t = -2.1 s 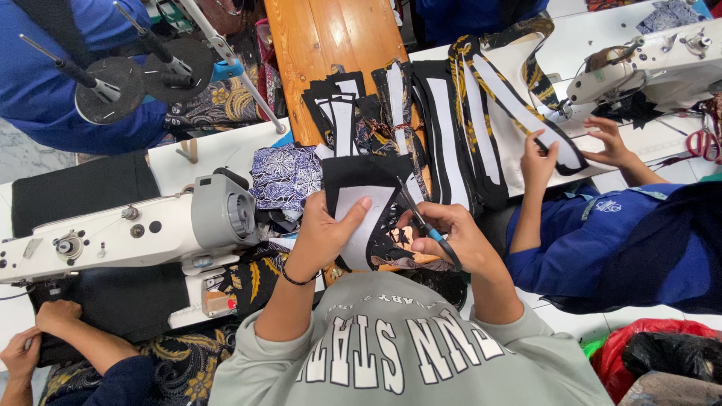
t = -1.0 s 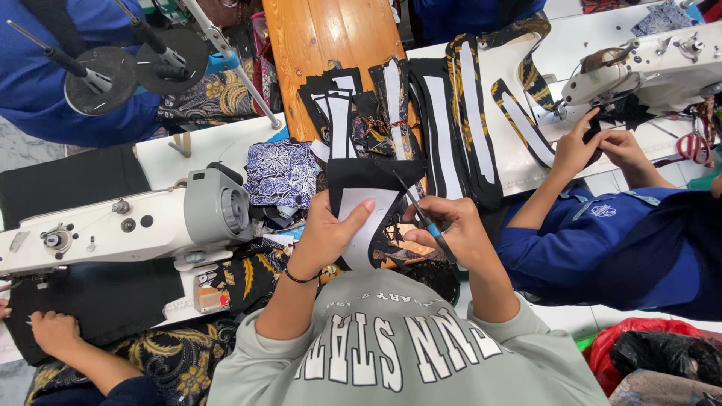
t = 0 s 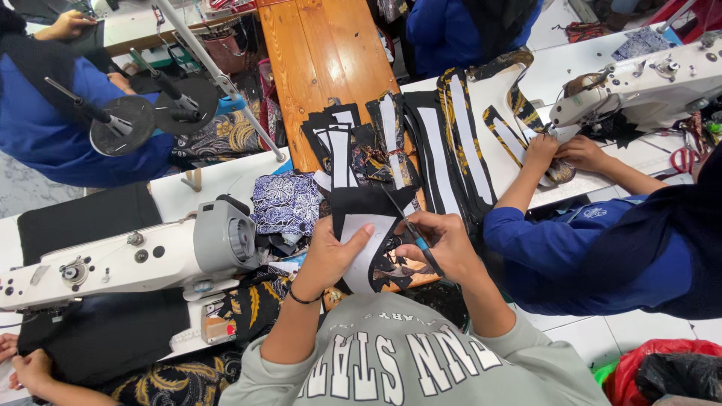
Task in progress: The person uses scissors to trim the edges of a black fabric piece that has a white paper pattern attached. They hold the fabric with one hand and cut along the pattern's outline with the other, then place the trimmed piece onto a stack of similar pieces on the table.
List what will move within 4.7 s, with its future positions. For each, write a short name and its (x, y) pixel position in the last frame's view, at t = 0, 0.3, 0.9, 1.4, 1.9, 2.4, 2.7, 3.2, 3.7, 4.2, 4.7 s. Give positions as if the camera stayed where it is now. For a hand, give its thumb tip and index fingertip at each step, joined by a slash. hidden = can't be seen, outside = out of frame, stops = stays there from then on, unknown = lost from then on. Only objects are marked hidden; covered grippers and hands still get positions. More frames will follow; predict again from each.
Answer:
black fabric piece with white pattern: (364, 236) (366, 237) (365, 238) (386, 242) (370, 228) (382, 216) (351, 199) (345, 200) stops
blue-handled scissors: (413, 231) (413, 232) (433, 206) (471, 184) (477, 213) (455, 221) (433, 230) (408, 254) stops
left hand: (370, 228)/(373, 221) (371, 230)/(373, 221) (372, 231)/(374, 219) (339, 281)/(360, 277) (402, 252)/(408, 232) (375, 228)/(398, 232) (337, 214)/(364, 207) (332, 215)/(360, 208) (333, 217)/(363, 212) (328, 215)/(360, 209) (332, 222)/(364, 216)
right hand: (395, 253)/(402, 234) (393, 249)/(402, 234) (416, 221)/(408, 203) (437, 203)/(445, 178) (441, 223)/(455, 199) (422, 230)/(435, 209) (411, 245)/(412, 224) (391, 273)/(391, 255) (387, 267)/(388, 248) stops

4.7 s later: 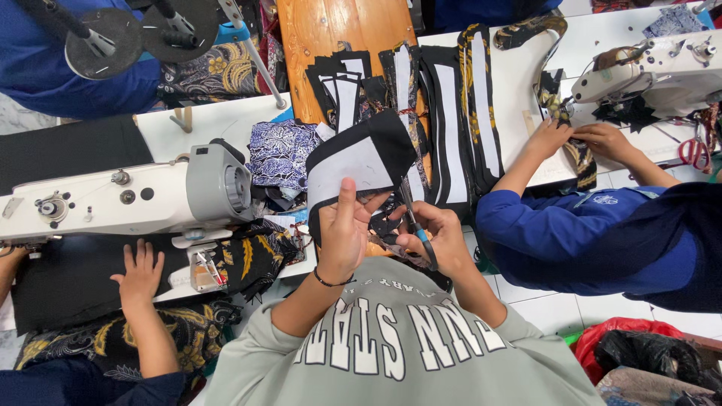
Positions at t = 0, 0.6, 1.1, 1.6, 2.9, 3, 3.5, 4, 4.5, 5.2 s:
black fabric piece with white pattern: (354, 165) (360, 171) (364, 173) (363, 174) (365, 187) (365, 186) (367, 190) stops
blue-handled scissors: (415, 222) (416, 222) (416, 222) (415, 223) (415, 214) (413, 214) (417, 210) stops
left hand: (343, 184)/(377, 180) (349, 188)/(377, 186) (353, 191)/(384, 190) (352, 190)/(383, 193) (360, 205)/(378, 201) (359, 206)/(375, 201) (365, 202)/(382, 211) (365, 207)/(385, 208) stops
right hand: (396, 240)/(396, 219) (396, 238)/(397, 218) (397, 236)/(398, 217) (396, 237)/(397, 219) (394, 229)/(402, 210) (392, 230)/(400, 211) (396, 225)/(407, 211) stops

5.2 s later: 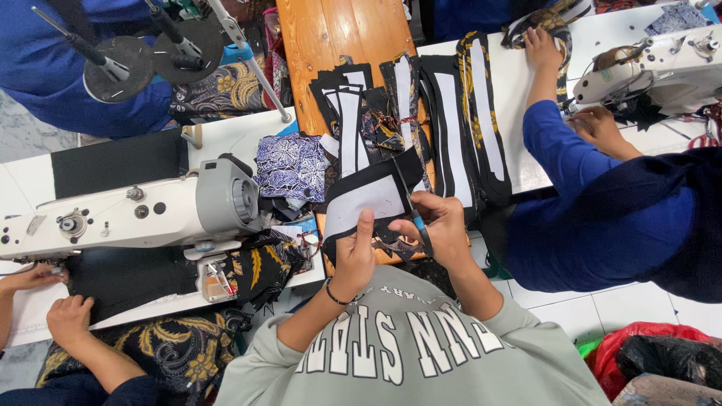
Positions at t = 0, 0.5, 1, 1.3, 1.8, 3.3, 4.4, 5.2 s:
black fabric piece with white pattern: (365, 200) (357, 198) (348, 183) (343, 173) (345, 175) (348, 178) (379, 186) (380, 185)
blue-handled scissors: (414, 212) (436, 199) (424, 217) (418, 216) (411, 211) (406, 216) (447, 186) (447, 194)
left hand: (366, 217)/(382, 213) (353, 211)/(362, 195) (341, 193)/(368, 177) (335, 184)/(363, 166) (338, 185)/(368, 166) (343, 195)/(372, 176) (382, 197)/(383, 173) (377, 217)/(400, 174)
right hand: (391, 227)/(407, 213) (414, 213)/(409, 191) (399, 230)/(398, 205) (392, 227)/(393, 204) (388, 223)/(390, 199) (384, 225)/(391, 212) (414, 200)/(422, 178) (409, 202)/(423, 181)

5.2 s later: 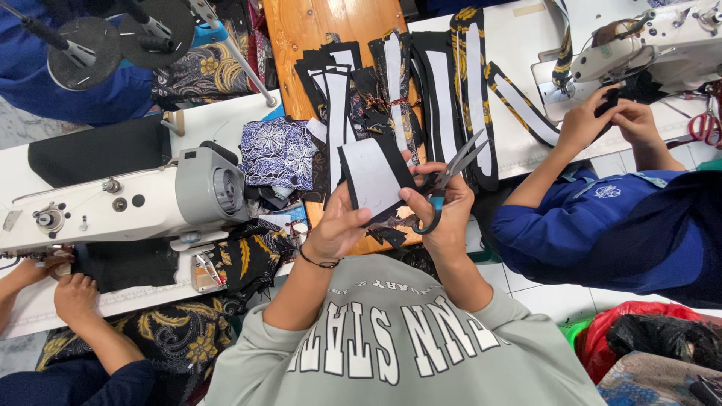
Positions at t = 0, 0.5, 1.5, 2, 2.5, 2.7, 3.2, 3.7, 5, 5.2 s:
black fabric piece with white pattern: (371, 177) (365, 181) (351, 181) (354, 173) (353, 178) (353, 178) (356, 184) (355, 187) (357, 188) (358, 192)
blue-handled scissors: (441, 185) (440, 166) (445, 197) (439, 228) (415, 251) (415, 241) (419, 232) stops
left hand: (368, 211)/(391, 166) (372, 201)/(384, 178) (349, 181)/(367, 158) (362, 178)/(370, 148) (358, 179)/(371, 166) (358, 182)/(376, 166) (360, 185)/(379, 169) (362, 189)/(380, 172) (364, 193)/(381, 178) (353, 184)/(371, 165)
right hand: (402, 193)/(417, 171) (403, 177)/(415, 148) (422, 197)/(429, 178) (417, 236)/(421, 215) (399, 275)/(395, 249) (398, 263)/(394, 238) (401, 251)/(398, 228) (404, 246)/(405, 227) (404, 243)/(409, 228) (405, 246)/(411, 231)

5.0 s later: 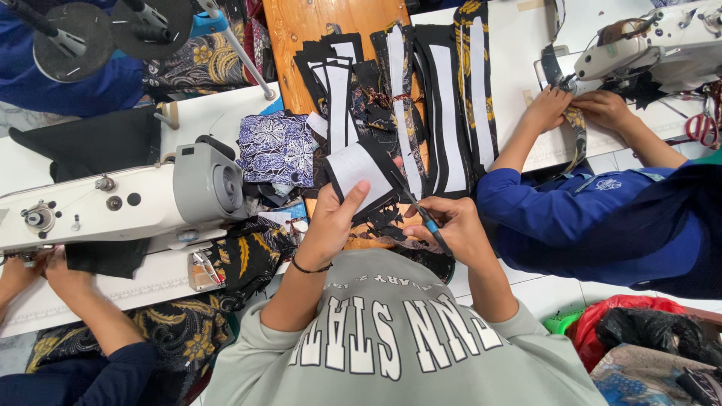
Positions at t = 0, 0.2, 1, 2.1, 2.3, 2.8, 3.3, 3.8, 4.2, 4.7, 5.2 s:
left hand: (367, 181)/(384, 166) (356, 172)/(374, 152) (357, 179)/(362, 155) (360, 190)/(361, 173) (364, 182)/(366, 160) (348, 166)/(355, 137) (359, 176)/(343, 142) (373, 184)/(348, 143) (374, 187)/(351, 145) (372, 192)/(351, 157) (364, 180)/(354, 149)

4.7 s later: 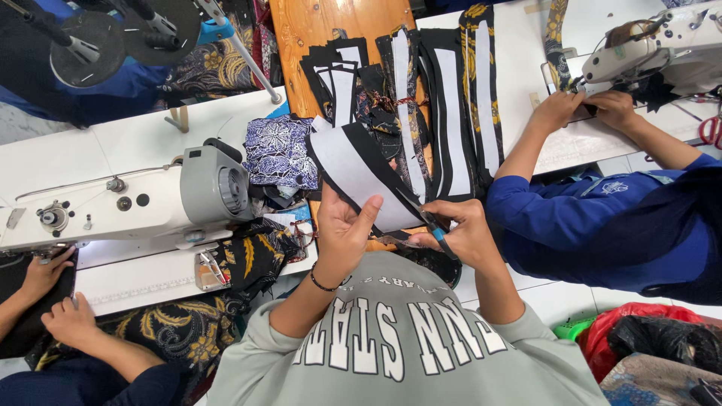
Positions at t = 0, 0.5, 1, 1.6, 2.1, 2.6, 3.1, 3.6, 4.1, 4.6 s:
black fabric piece with white pattern: (361, 178) (371, 178) (369, 184) (369, 187) (371, 191) (374, 189) (381, 177) (376, 183) stops
blue-handled scissors: (432, 227) (432, 226) (430, 227) (427, 224) (425, 222) (425, 220) (425, 225) (420, 223) (419, 220) (416, 218)
left hand: (378, 199)/(357, 164) (370, 188)/(360, 156) (369, 196)/(365, 172) (372, 198)/(369, 179) (375, 198)/(369, 176) (379, 200)/(374, 179) (380, 188)/(383, 167) stops
right hand: (411, 240)/(421, 216) (412, 242)/(421, 215) (408, 241)/(418, 214) (407, 239)/(418, 212) (403, 236)/(417, 211) (401, 235)/(413, 210) (402, 238)/(413, 212) (397, 236)/(408, 214) (395, 233)/(407, 211) (393, 229)/(404, 209)

